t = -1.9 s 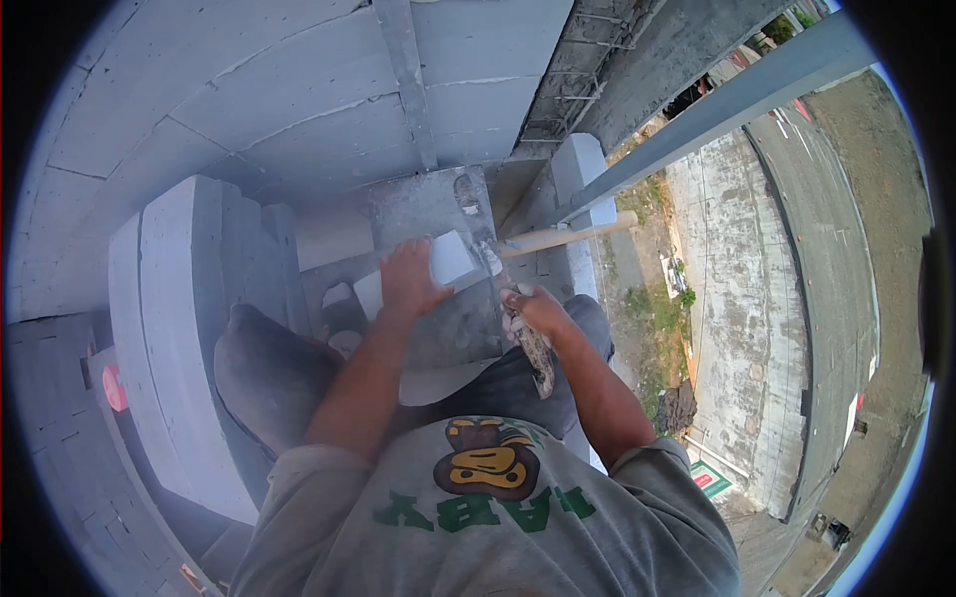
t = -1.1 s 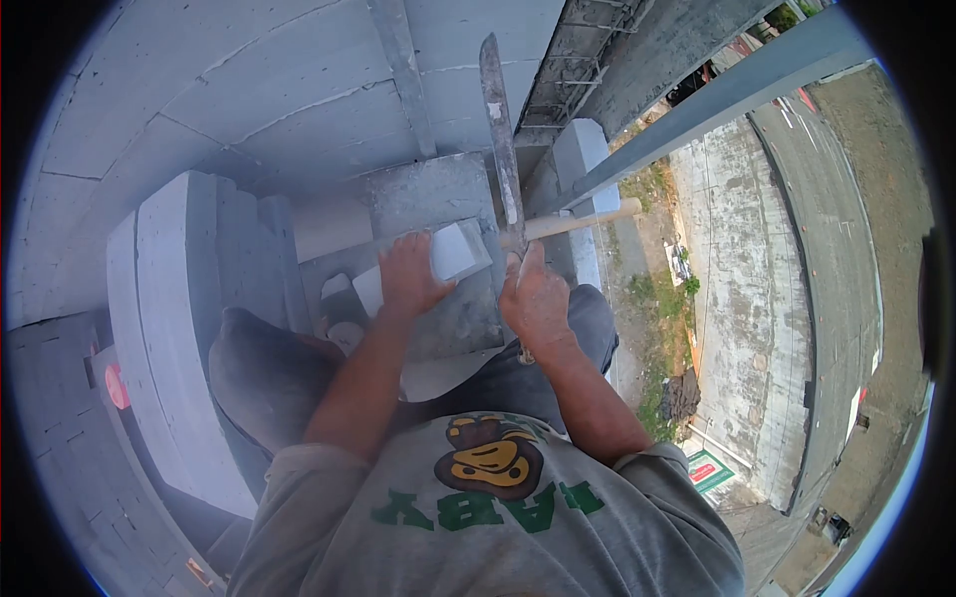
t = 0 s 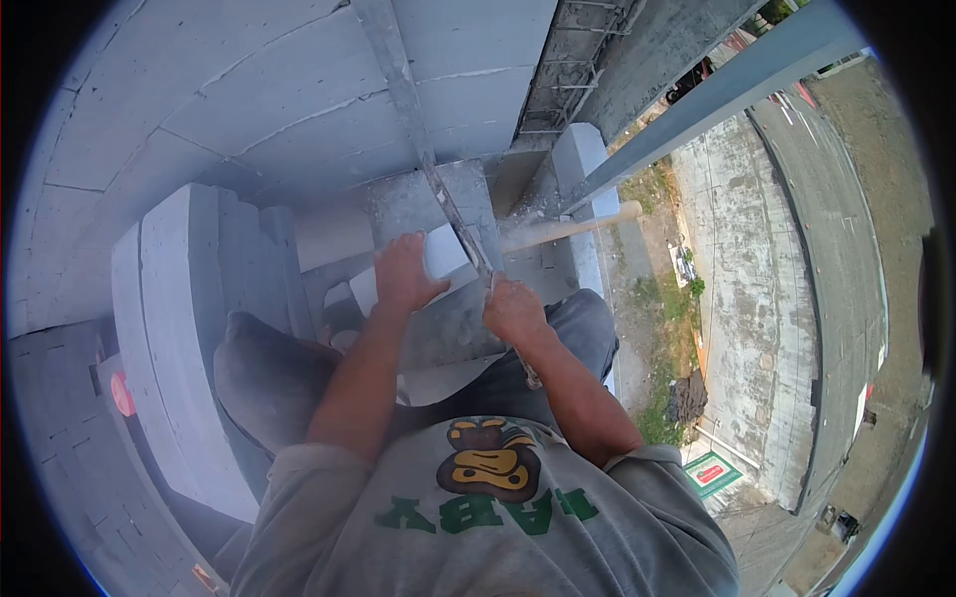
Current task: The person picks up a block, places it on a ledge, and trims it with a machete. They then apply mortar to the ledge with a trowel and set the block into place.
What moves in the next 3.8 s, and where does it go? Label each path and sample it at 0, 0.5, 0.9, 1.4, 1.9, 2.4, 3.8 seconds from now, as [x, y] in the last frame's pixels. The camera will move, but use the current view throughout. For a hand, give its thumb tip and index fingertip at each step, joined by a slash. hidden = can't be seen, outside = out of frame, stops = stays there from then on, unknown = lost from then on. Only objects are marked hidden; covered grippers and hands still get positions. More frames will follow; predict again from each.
small pale concrete block: [417, 269] [417, 269] [417, 270] [414, 273] [420, 273] [420, 272] [444, 289]
machete: [480, 263] [482, 262] [493, 273] [489, 272] [523, 261] [518, 260] [535, 254]
left hand: [445, 286]/[419, 234] [445, 285]/[420, 233] [445, 285]/[420, 235] [443, 286]/[418, 235] [444, 288]/[417, 235] [443, 287]/[418, 235] [452, 286]/[413, 255]
right hand: [487, 292]/[498, 281] [500, 295]/[505, 278] [492, 288]/[497, 294] [493, 289]/[495, 301] [524, 270]/[520, 283] [516, 269]/[511, 279] [540, 275]/[546, 277]

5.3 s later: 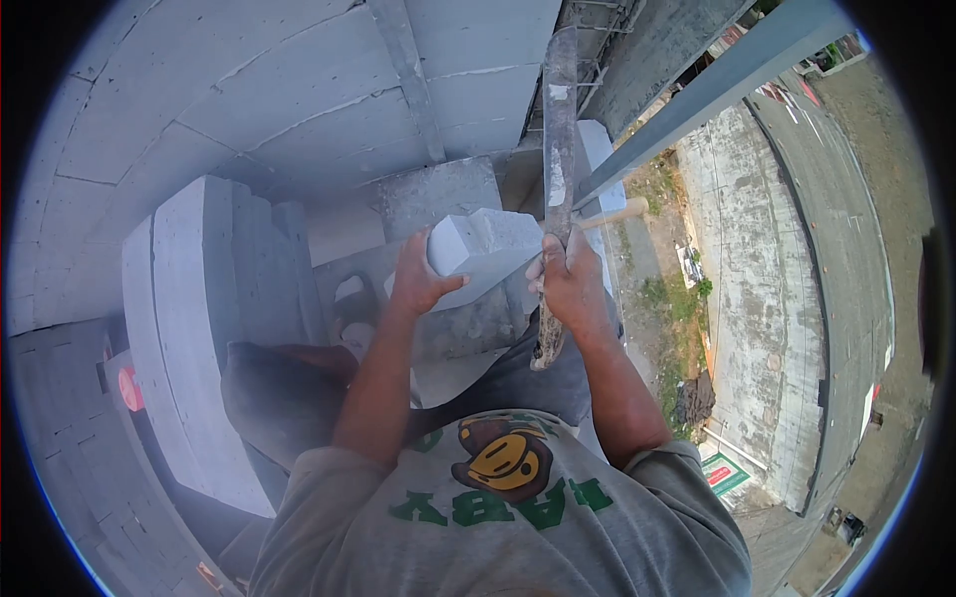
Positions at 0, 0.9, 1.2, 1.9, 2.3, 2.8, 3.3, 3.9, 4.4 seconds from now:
machete: [557, 206] [562, 192] [506, 262] [559, 201] [522, 235] [526, 237] [504, 262] [501, 269] [513, 266]
right hand: [544, 241]/[545, 248] [552, 224]/[555, 225] [508, 284]/[517, 282] [547, 229]/[549, 237] [517, 260]/[520, 268] [529, 253]/[527, 256] [504, 268]/[502, 272] [497, 270]/[495, 280] [516, 272]/[519, 275]

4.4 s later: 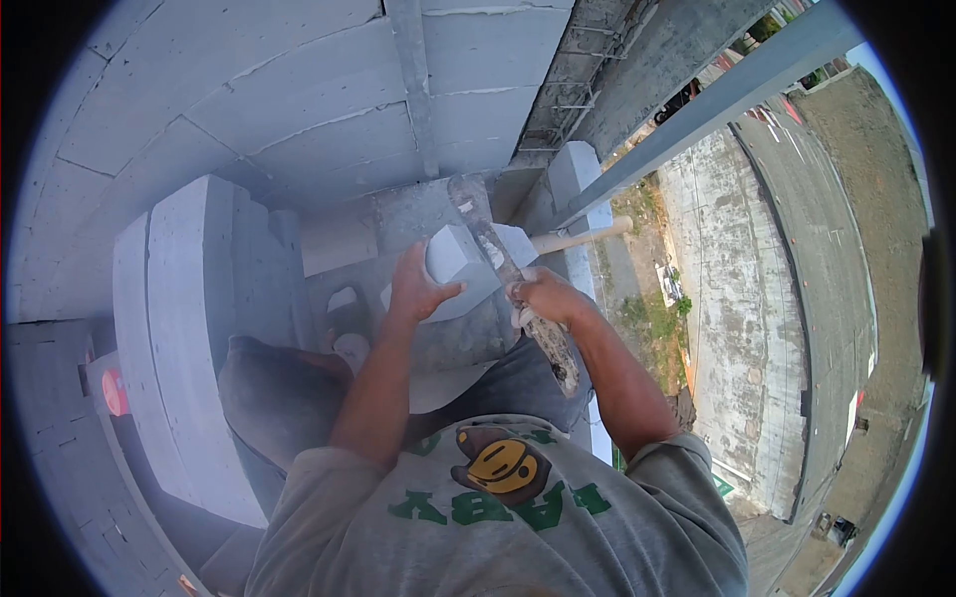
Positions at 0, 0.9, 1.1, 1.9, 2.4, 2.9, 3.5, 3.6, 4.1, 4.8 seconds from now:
small pale concrete block: [462, 270] [444, 295] [453, 292] [451, 290] [460, 269] [442, 273] [437, 273] stops
machete: [509, 278] [526, 296] [533, 300] [555, 312] [550, 278] [511, 244] [493, 263] [500, 264] [500, 249] [510, 276]
left hand: [461, 289]/[428, 240] [455, 270]/[436, 219] [435, 305]/[482, 269] [427, 294]/[468, 288] [461, 292]/[445, 241] [458, 297]/[432, 255] [454, 293]/[429, 251] [453, 292]/[428, 249] stops
right hand: [512, 284]/[515, 286] [530, 318]/[531, 325] [536, 321]/[535, 328] [552, 332]/[547, 334] [552, 303]/[544, 304] [513, 285]/[522, 274] [504, 294]/[514, 282] [509, 298]/[520, 288] [508, 287]/[519, 279] [516, 287]/[512, 298]

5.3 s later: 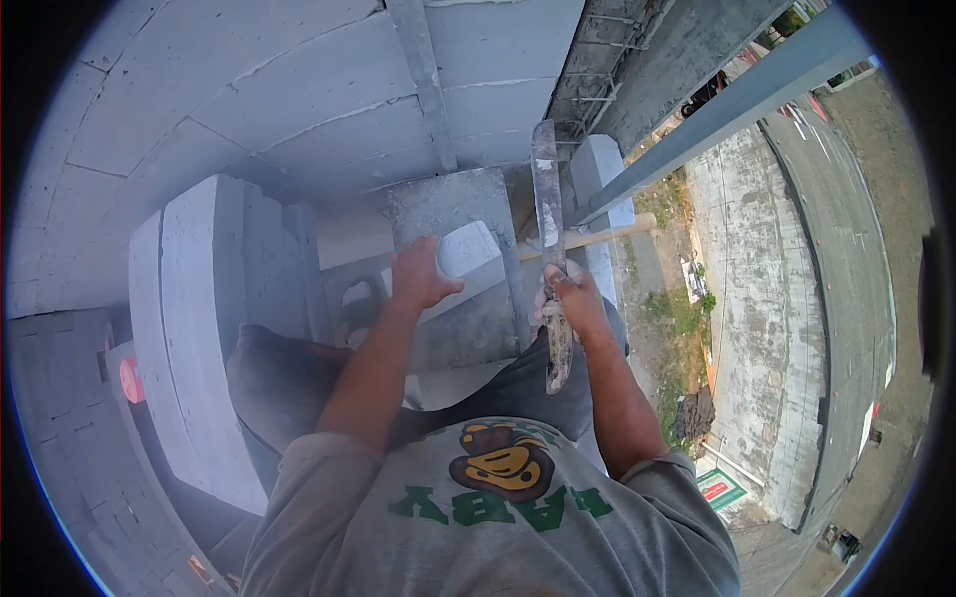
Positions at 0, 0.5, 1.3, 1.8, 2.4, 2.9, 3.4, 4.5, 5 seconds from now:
small pale concrete block: [445, 273] [445, 272] [446, 273] [447, 272] [448, 273] [488, 245] [473, 258] [490, 252] [495, 249]
machete: [553, 254] [551, 238] [543, 221] [524, 251] [537, 283] [515, 280] [550, 228] [590, 219] [592, 219]
right hand: [541, 276]/[537, 287] [546, 262]/[541, 266] [538, 266]/[547, 260] [529, 279]/[539, 276] [537, 300]/[531, 310] [519, 309]/[526, 299] [533, 279]/[536, 277] [564, 264]/[570, 259] [570, 256]/[578, 262]

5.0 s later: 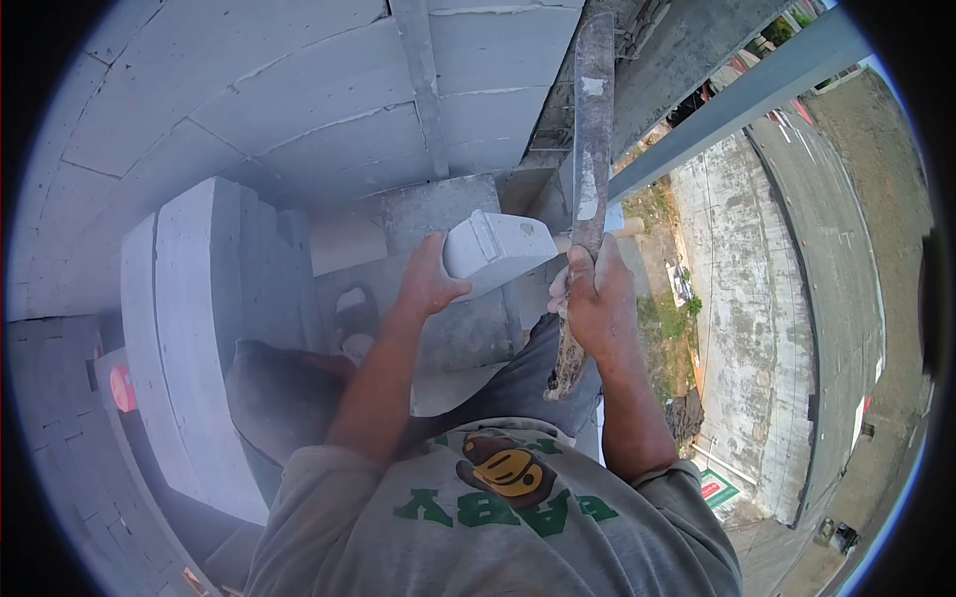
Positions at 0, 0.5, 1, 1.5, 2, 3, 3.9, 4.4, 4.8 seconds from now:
small pale concrete block: [491, 252] [496, 251] [498, 251] [492, 252] [436, 270] [427, 277] [429, 273] stops
machete: [589, 219] [582, 217] [568, 233] [551, 236] [501, 264] [482, 260] [498, 276] [516, 244] [536, 246]
thin concrete sliver: [484, 233] [443, 239] [446, 237] [449, 235] [431, 247] [424, 200] stops
left hand: [469, 286]/[443, 233] [475, 282]/[450, 231] [477, 279]/[454, 230] [477, 277]/[457, 226] [454, 292]/[429, 254] [449, 286]/[421, 245] [445, 289]/[419, 248] [443, 291]/[418, 247] [437, 285]/[414, 243]
right hand: [568, 254]/[576, 260] [565, 256]/[567, 258] [553, 274]/[557, 278] [544, 274]/[558, 262] [515, 302]/[522, 289] [498, 290]/[505, 278] [503, 274]/[504, 286] [510, 257]/[506, 266] [523, 254]/[518, 265]

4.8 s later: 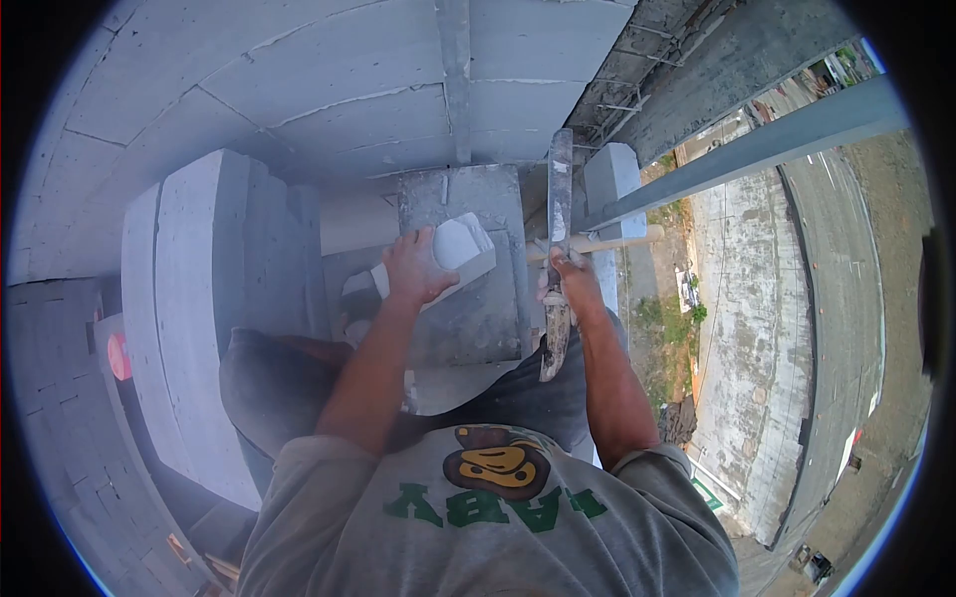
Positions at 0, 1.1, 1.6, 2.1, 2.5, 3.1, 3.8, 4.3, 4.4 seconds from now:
small pale concrete block: [436, 264] [435, 263] [435, 263] [435, 264] [436, 265] [435, 266] [425, 250] [518, 260] [535, 279]
machete: [559, 251] [554, 258] [514, 281] [533, 276] [538, 269] [510, 281] [479, 294] [504, 371] [504, 371]
left hand: [450, 281]/[430, 234] [449, 279]/[429, 233] [448, 280]/[430, 233] [447, 283]/[431, 235] [449, 288]/[433, 238] [449, 288]/[433, 237] [417, 257]/[378, 217] [464, 236]/[458, 206] [481, 239]/[483, 218]
right hand: [544, 258]/[538, 269] [550, 257]/[543, 269] [512, 286]/[511, 301] [527, 279]/[526, 294] [533, 268]/[530, 280] [510, 288]/[508, 303] [476, 295]/[479, 303] [599, 297]/[624, 274] [613, 309]/[641, 279]

